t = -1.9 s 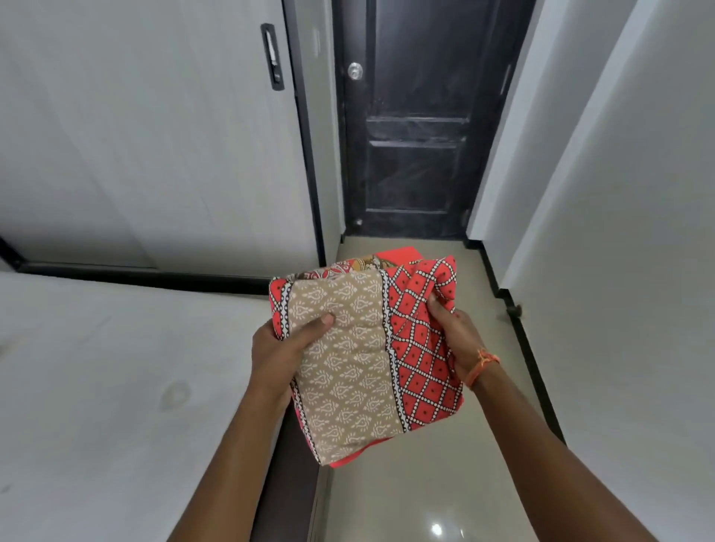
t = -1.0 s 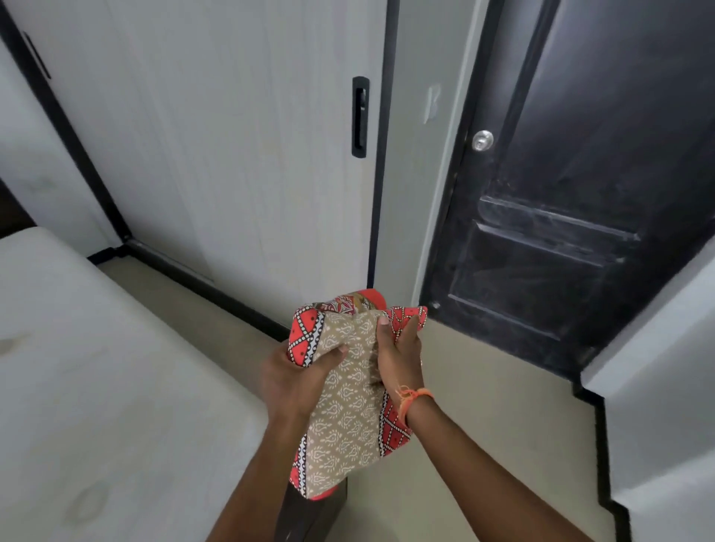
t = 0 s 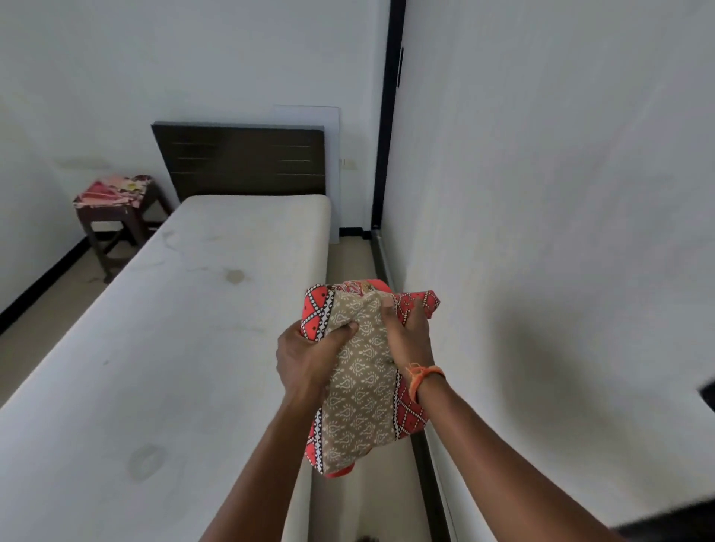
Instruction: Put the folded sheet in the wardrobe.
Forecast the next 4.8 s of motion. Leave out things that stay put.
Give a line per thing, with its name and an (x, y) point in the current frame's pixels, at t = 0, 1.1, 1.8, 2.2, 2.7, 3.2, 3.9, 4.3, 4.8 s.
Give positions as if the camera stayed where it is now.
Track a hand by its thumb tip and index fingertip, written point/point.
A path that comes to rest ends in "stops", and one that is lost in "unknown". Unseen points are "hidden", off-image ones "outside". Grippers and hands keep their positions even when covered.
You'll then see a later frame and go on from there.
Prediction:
folded red and beige patterned sheet: (364, 374) (338, 144) (355, 107) (365, 92) (362, 90) (367, 77) (423, 66) (432, 77) (442, 80)
pale wood sliding wardrobe door: (413, 145) (413, 145) (413, 145) (425, 58) (430, 65) (428, 57) (452, 63) stops
left hand: (351, 311)/(328, 315) (332, 120)/(323, 127) (354, 82)/(348, 88) (366, 78)/(360, 81) (364, 76)/(359, 79) (366, 65)/(363, 66) (407, 70)/(413, 77) (417, 80)/(418, 75) (428, 88)/(432, 84)
right hand: (380, 289)/(413, 286) (348, 125)/(357, 124) (372, 85)/(378, 90) (393, 86)/(396, 84) (395, 84)/(397, 85) (390, 81)/(394, 80) (415, 77)/(426, 72) (423, 94)/(433, 85) (431, 90)/(437, 89)

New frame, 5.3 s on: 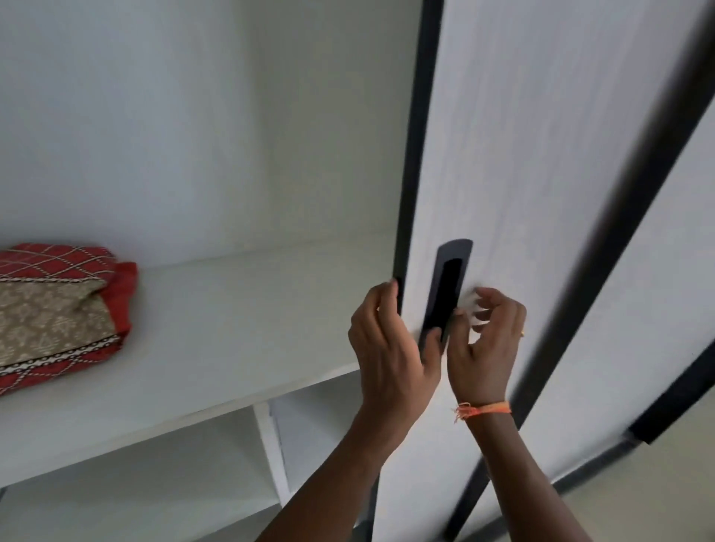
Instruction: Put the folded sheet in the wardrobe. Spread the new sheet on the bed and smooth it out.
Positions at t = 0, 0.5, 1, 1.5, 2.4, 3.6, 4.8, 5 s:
pale wood sliding wardrobe door: (525, 212) (517, 215) (438, 225) (316, 239) (112, 270) (29, 293) stops
left hand: (433, 327)/(392, 286) (439, 303)/(393, 258) (340, 340)/(274, 296) (157, 400)/(121, 370) outside outside unknown
right hand: (463, 310)/(479, 294) (443, 303)/(474, 275) (360, 324)/(380, 295) (180, 373)/(181, 343) outside outside unknown

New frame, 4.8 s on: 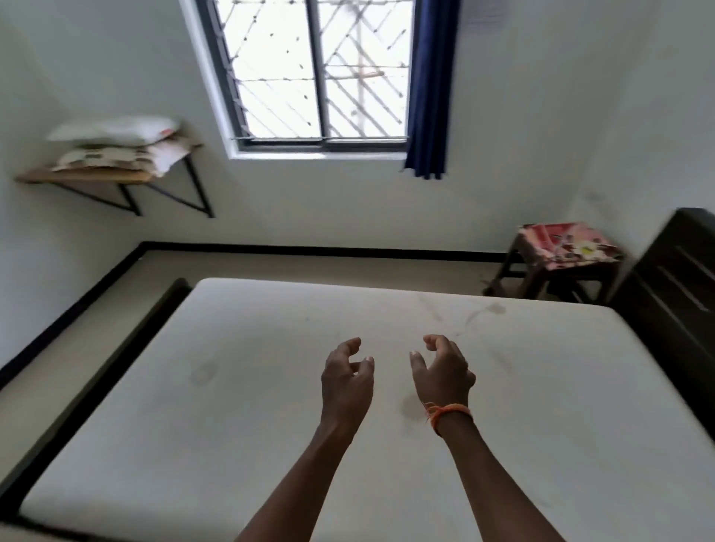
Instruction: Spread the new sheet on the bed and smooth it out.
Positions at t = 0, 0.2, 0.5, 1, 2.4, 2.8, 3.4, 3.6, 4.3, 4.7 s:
left hand: (368, 357)/(358, 337) (255, 354)/(248, 337) (106, 348)/(98, 336) outside outside (77, 159)/(83, 155) (214, 143)/(219, 141) (259, 141)/(263, 139) (406, 142)/(409, 143) (489, 165)/(490, 166)
right hand: (415, 353)/(426, 340) (302, 343)/(314, 331) (150, 329)/(163, 316) outside (17, 199)/(25, 198) (103, 168)/(107, 169) (227, 154)/(229, 155) (269, 155)/(272, 156) (419, 156)/(422, 160) (503, 176)/(503, 179)

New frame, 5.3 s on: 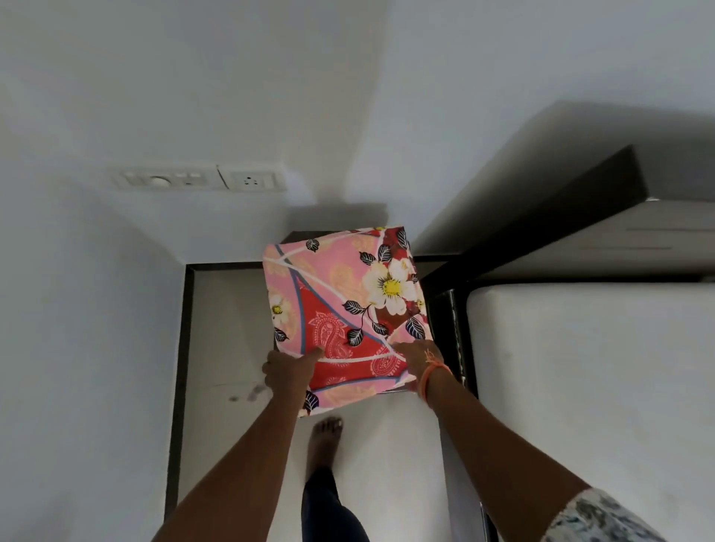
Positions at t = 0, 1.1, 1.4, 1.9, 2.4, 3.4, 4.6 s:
pink floral bedsheet: (344, 316) (702, 523) outside outside outside outside outside
left hand: (321, 347)/(284, 361) outside outside outside outside outside outside
right hand: (387, 347)/(397, 349) outside outside outside outside outside outside

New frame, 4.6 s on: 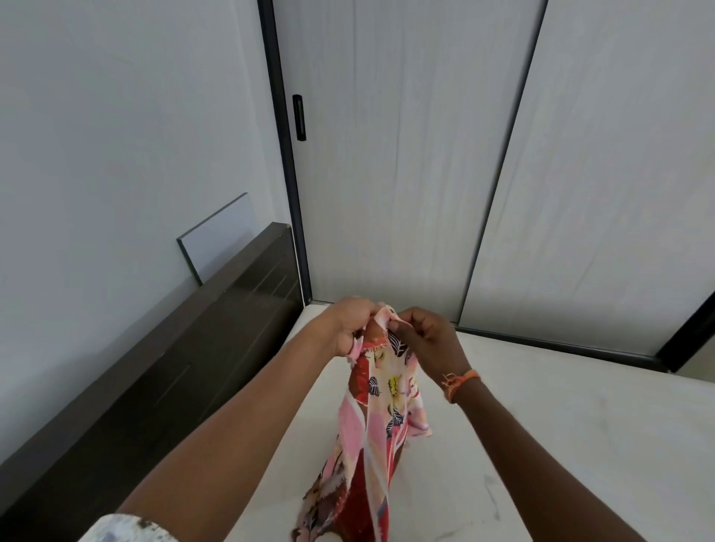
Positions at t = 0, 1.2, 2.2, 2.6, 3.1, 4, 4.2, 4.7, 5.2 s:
pink floral bedsheet: (371, 436) (398, 405) (402, 383) (388, 425) (394, 407) (389, 422) (391, 412) (412, 398) (418, 394)
left hand: (382, 314)/(391, 324) (395, 267)/(362, 260) (316, 209)/(331, 227) (409, 256)/(399, 249) (323, 317)/(318, 326) (395, 264)/(398, 269) (403, 259)/(400, 263) (377, 289)/(367, 296) (394, 292)/(383, 298)
right hand: (391, 324)/(390, 329) (426, 262)/(407, 287) (527, 286)/(538, 288) (408, 263)/(405, 256) (517, 290)/(525, 292) (412, 284)/(413, 274) (438, 249)/(426, 264) (549, 224)/(520, 228) (556, 232)/(535, 249)

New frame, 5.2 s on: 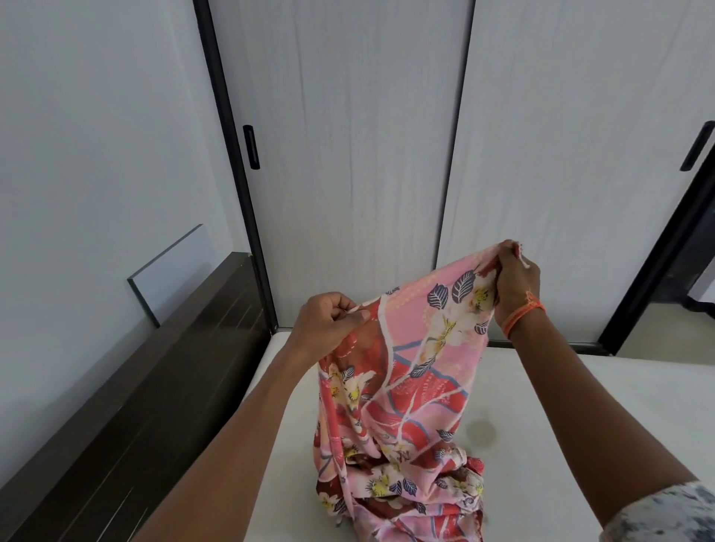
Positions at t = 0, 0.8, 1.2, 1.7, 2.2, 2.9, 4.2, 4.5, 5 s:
pink floral bedsheet: (402, 408) (410, 433) (425, 426) (439, 421) (418, 423) (439, 403) (415, 349) (393, 394) (433, 401)
left hand: (369, 312)/(359, 318) (408, 280)/(402, 269) (423, 363)/(425, 352) (431, 363)/(431, 372) (417, 246)/(427, 245) (415, 342)/(420, 357) (380, 203)/(381, 227) (465, 207)/(472, 235) (434, 289)/(419, 310)
right hand: (505, 243)/(490, 260) (414, 263)/(400, 275) (478, 205)/(454, 224) (514, 195)/(487, 228) (418, 247)/(414, 255) (484, 169)/(466, 162) (540, 220)/(541, 199) (463, 196)/(445, 181) (474, 189)/(465, 190)

